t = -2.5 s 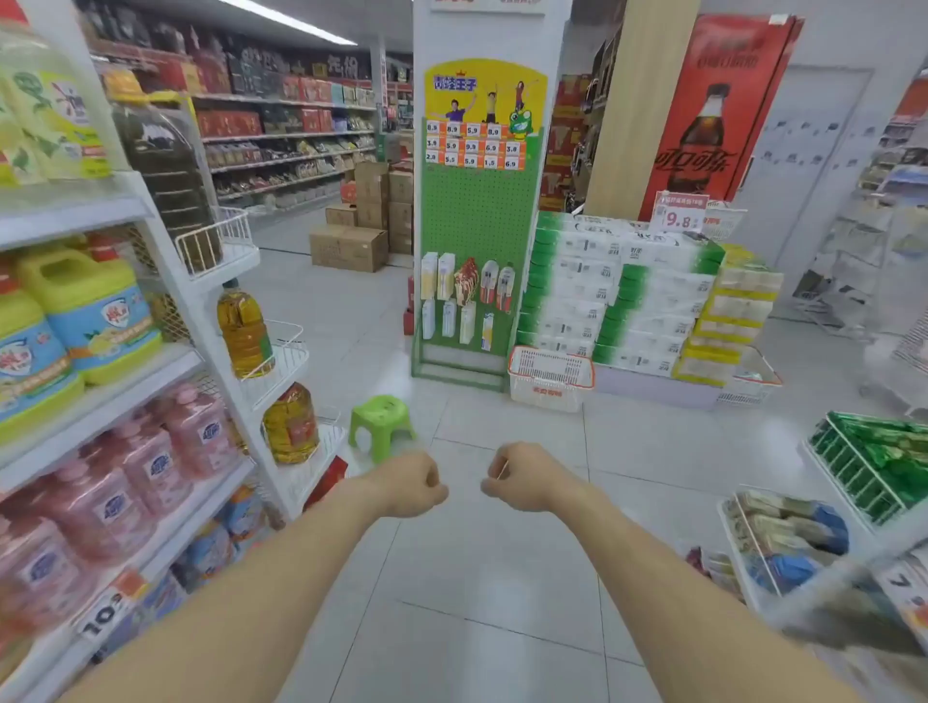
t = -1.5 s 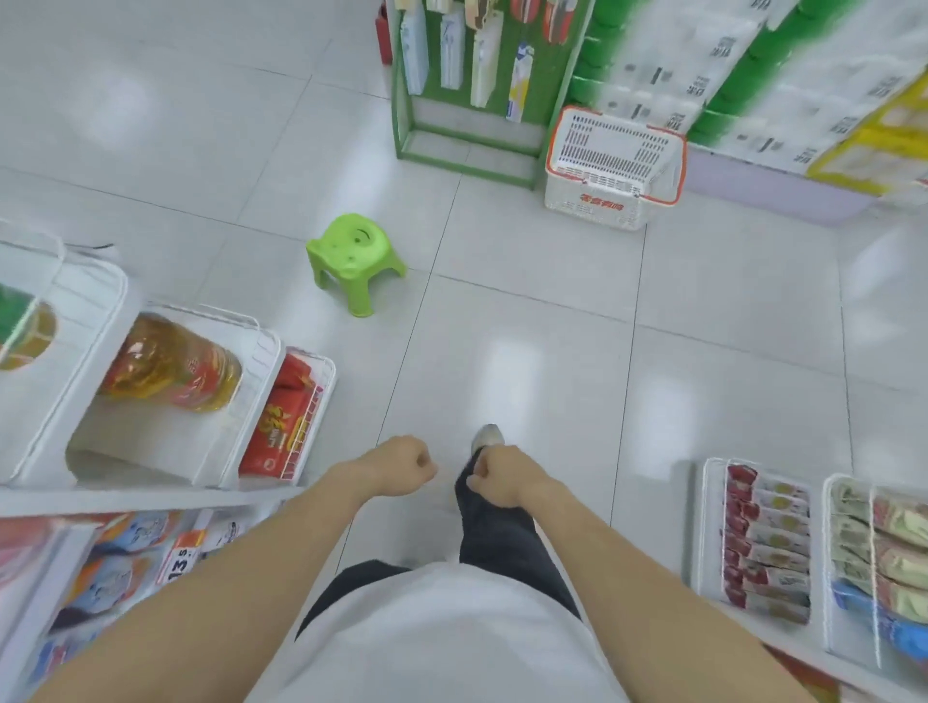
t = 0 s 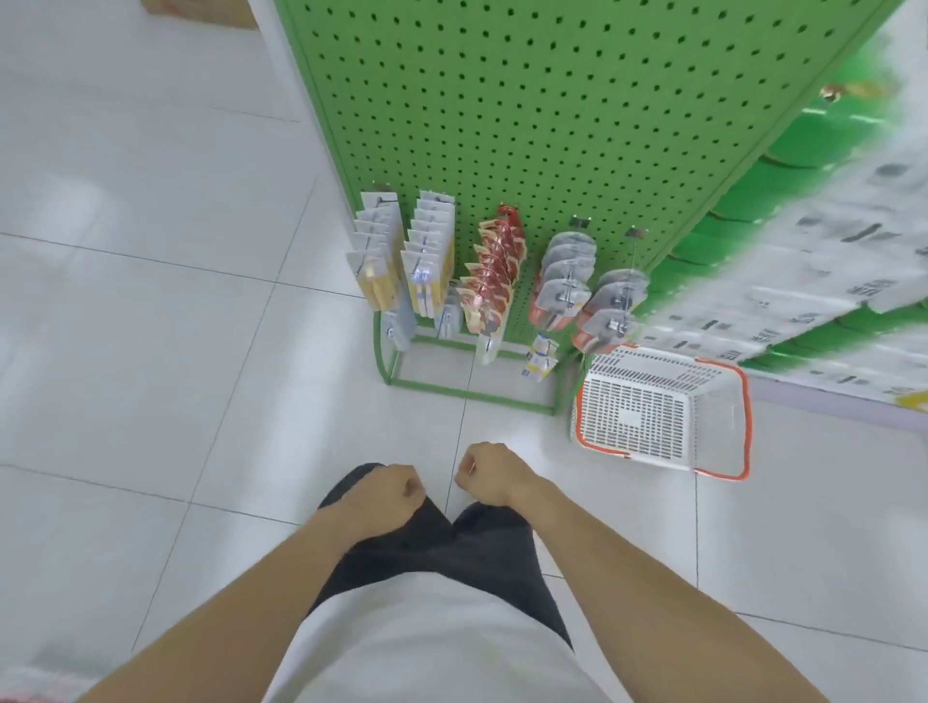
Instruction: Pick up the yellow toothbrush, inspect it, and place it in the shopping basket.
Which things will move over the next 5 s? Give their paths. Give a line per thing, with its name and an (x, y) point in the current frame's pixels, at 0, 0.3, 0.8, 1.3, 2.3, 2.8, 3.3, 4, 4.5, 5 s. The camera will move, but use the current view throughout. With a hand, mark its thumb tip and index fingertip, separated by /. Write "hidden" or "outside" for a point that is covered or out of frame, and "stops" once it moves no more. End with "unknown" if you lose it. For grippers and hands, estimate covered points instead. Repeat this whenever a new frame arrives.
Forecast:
yellow toothbrush in blister pack: (374, 280) (374, 280) (374, 280) (382, 280) (370, 285) (387, 401) (402, 412) (412, 403) (412, 412) (409, 414)
left hand: (418, 486)/(415, 503) (383, 419)/(377, 430) (326, 327)/(328, 335) (369, 308)/(361, 290) (354, 318)/(348, 314) (386, 384)/(389, 384) (407, 390)/(413, 394) (414, 381)/(422, 385) (412, 385)/(427, 373) (409, 390)/(420, 377)
right hand: (465, 473)/(468, 477) (433, 419)/(439, 427) (383, 347)/(382, 358) (381, 320)/(397, 303) (380, 326)/(375, 323) (391, 396)/(391, 391) (417, 395)/(412, 391) (431, 373)/(434, 371) (428, 379)/(431, 367) (421, 390)/(419, 382)

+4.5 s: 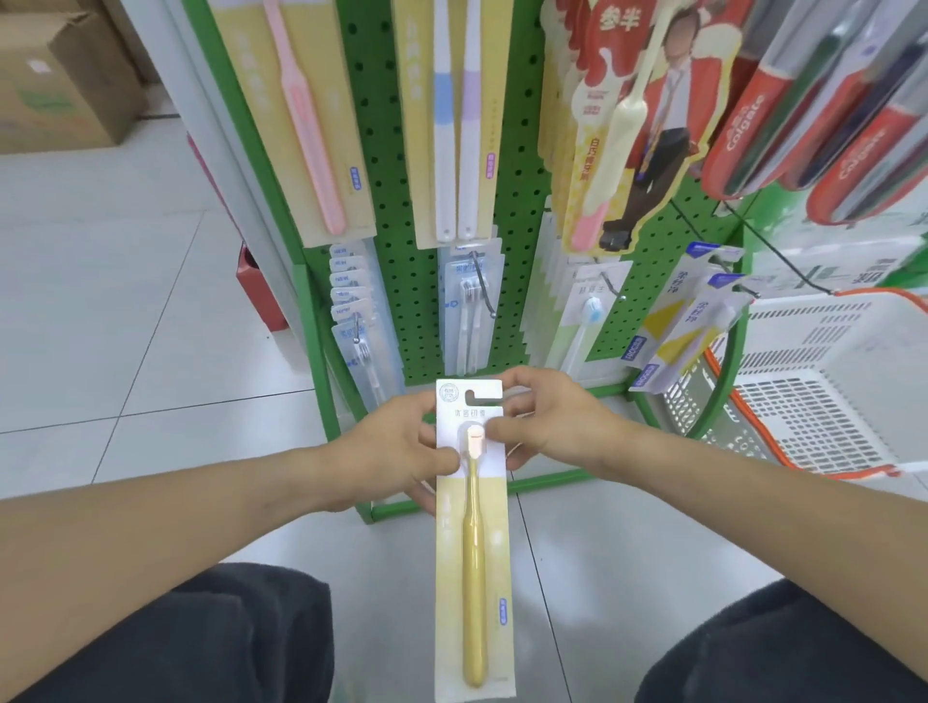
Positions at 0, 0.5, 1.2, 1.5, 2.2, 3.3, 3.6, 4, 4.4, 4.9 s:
yellow toothbrush in blister pack: (474, 539) (461, 547) (466, 486) (473, 489) (469, 441) (468, 457) (464, 448) (469, 483) (473, 511) (481, 519)
left hand: (458, 460)/(486, 414) (448, 483)/(463, 441) (447, 438)/(459, 421) (455, 432)/(454, 409) (466, 391)/(468, 406) (462, 425)/(472, 416) (478, 447)/(473, 419) (483, 429)/(489, 443) (479, 427)/(482, 410) (474, 442)/(482, 422)
right hand: (489, 433)/(483, 403) (478, 472)/(464, 455) (479, 482)/(480, 490) (494, 529)/(475, 492) (483, 511)/(492, 483) (481, 549)/(463, 467) (476, 502)/(463, 486) (482, 481)/(480, 466) (484, 478)/(476, 478) (484, 472)/(470, 469)

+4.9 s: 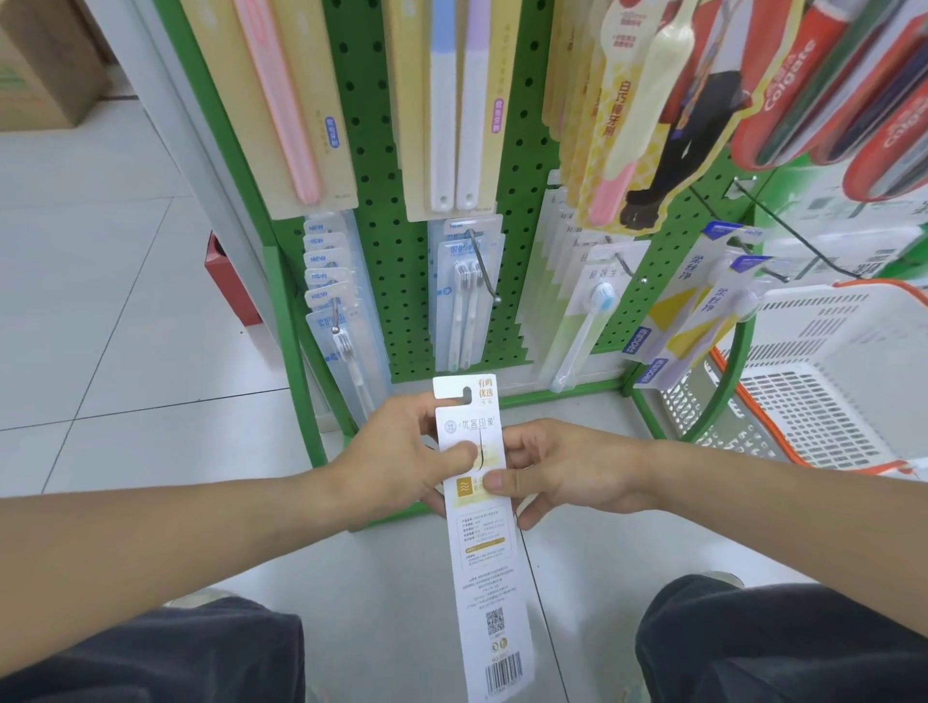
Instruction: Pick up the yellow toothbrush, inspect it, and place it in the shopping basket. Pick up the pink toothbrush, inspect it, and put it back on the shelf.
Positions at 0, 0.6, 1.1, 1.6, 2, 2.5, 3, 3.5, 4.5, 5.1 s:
yellow toothbrush in blister pack: (483, 536) (488, 550) (511, 544) (551, 564) (723, 544) (889, 474) (814, 404) (762, 402) hidden hidden
pink toothbrush in blister pack: (273, 72) (273, 72) (273, 72) (273, 72) (273, 72) (273, 72) (273, 72) (273, 72) (273, 72) outside
left hand: (473, 447)/(481, 424) (476, 418)/(470, 409) (517, 428)/(480, 415) (571, 461)/(556, 492) (683, 447)/(687, 469) (815, 403)/(793, 417) (797, 453)/(784, 452) (787, 446)/(783, 447) (660, 308)/(620, 371) (246, 105)/(227, 46)
right hand: (484, 481)/(467, 477) (482, 437)/(495, 440) (509, 497)/(515, 432) (549, 546)/(573, 505) (685, 534)/(713, 474) (909, 530)/(917, 501) (830, 428)/(816, 411) (790, 439)/(794, 451) (637, 345)/(642, 351) (309, 249)/(334, 110)

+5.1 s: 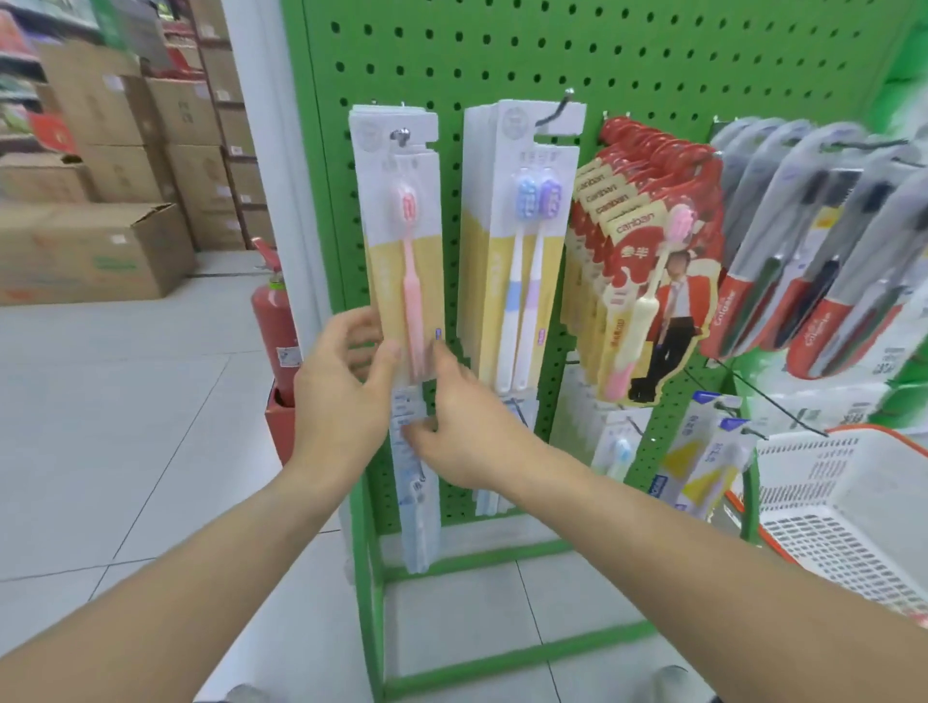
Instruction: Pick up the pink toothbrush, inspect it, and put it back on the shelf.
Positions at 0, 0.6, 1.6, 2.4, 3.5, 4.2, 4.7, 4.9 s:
pink toothbrush in blister pack: (406, 254) (383, 275) (514, 596) (542, 650) (547, 668) (535, 612) (542, 614) (550, 600)
left hand: (392, 336)/(388, 309) (365, 326)/(378, 294) (496, 515)/(522, 482) (523, 585)/(553, 540) (526, 546)/(544, 553) (534, 619)/(544, 570) (534, 609)/(550, 605) (534, 618)/(559, 599)
right hand: (410, 418)/(432, 330) (419, 372)/(435, 378) (521, 456)/(523, 444) (550, 603)/(512, 522) (550, 552)/(532, 527) (544, 571)/(528, 536) (546, 564)/(533, 543) (548, 568)/(539, 544)

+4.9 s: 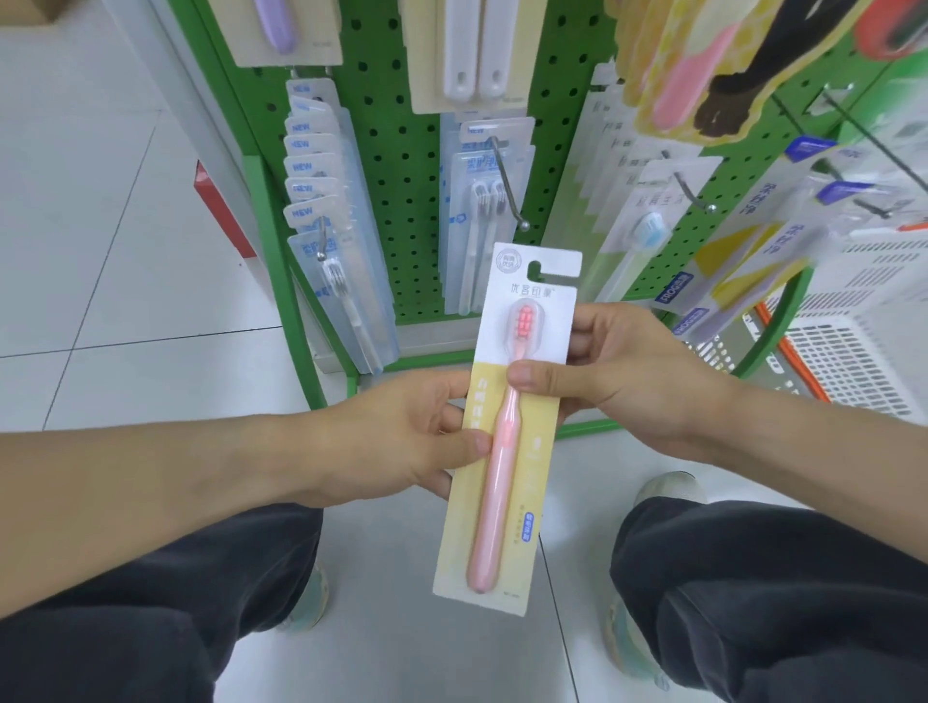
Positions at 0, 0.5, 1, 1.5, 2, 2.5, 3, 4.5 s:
pink toothbrush in blister pack: (509, 428) (528, 392) (516, 390) (486, 446) (502, 492) (487, 486) (507, 517) (505, 465)
left hand: (488, 440)/(525, 420) (501, 468)/(540, 437) (488, 518)/(510, 444) (492, 389)/(487, 410) (500, 413)/(455, 384) (479, 399)/(470, 399) (509, 402)/(521, 401) (478, 360)/(471, 345)
right hand: (514, 386)/(507, 355) (546, 363)/(519, 364) (534, 430)/(522, 376) (525, 549)/(494, 509) (501, 448)/(503, 448) (487, 485)/(483, 429) (514, 410)/(505, 359) (497, 453)/(479, 375)

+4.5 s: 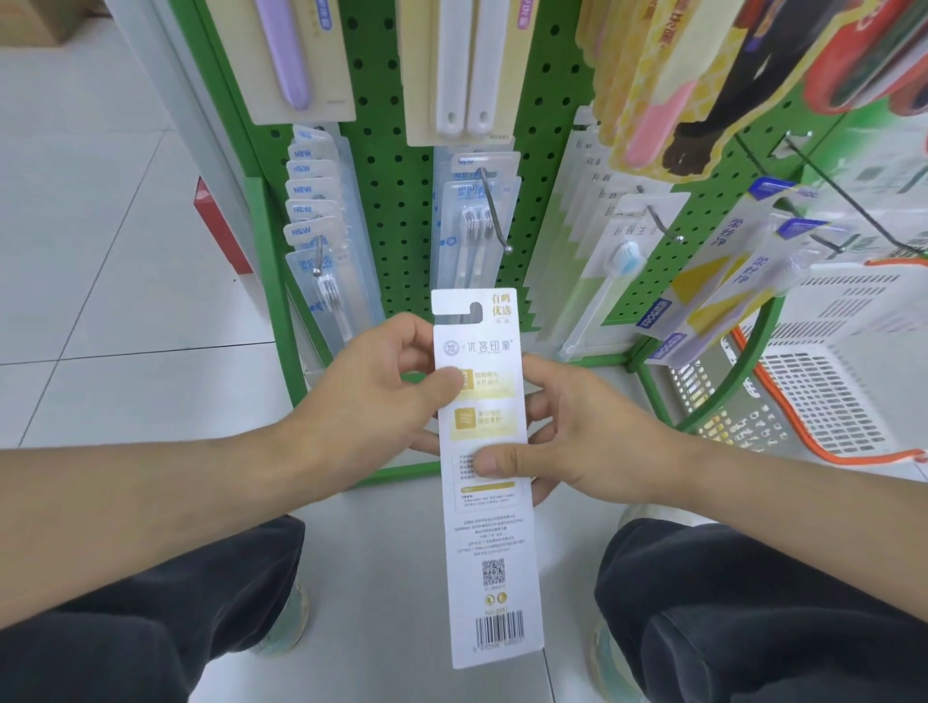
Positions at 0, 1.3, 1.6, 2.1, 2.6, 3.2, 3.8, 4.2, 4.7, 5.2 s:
pink toothbrush in blister pack: (487, 475) (474, 451) (478, 456) (473, 435) (464, 456) (496, 412) (352, 134) outside outside hidden
left hand: (464, 373)/(458, 360) (467, 350)/(458, 330) (464, 359)/(452, 325) (455, 361)/(429, 339) (453, 394)/(447, 399) (494, 391)/(508, 393) (285, 42)/outside unknown
right hand: (480, 464)/(464, 389) (494, 537)/(476, 526) (522, 581)/(480, 530) (537, 553)/(515, 502) (505, 584)/(500, 517) (505, 456)/(517, 408) (418, 217)/(389, 164) unknown

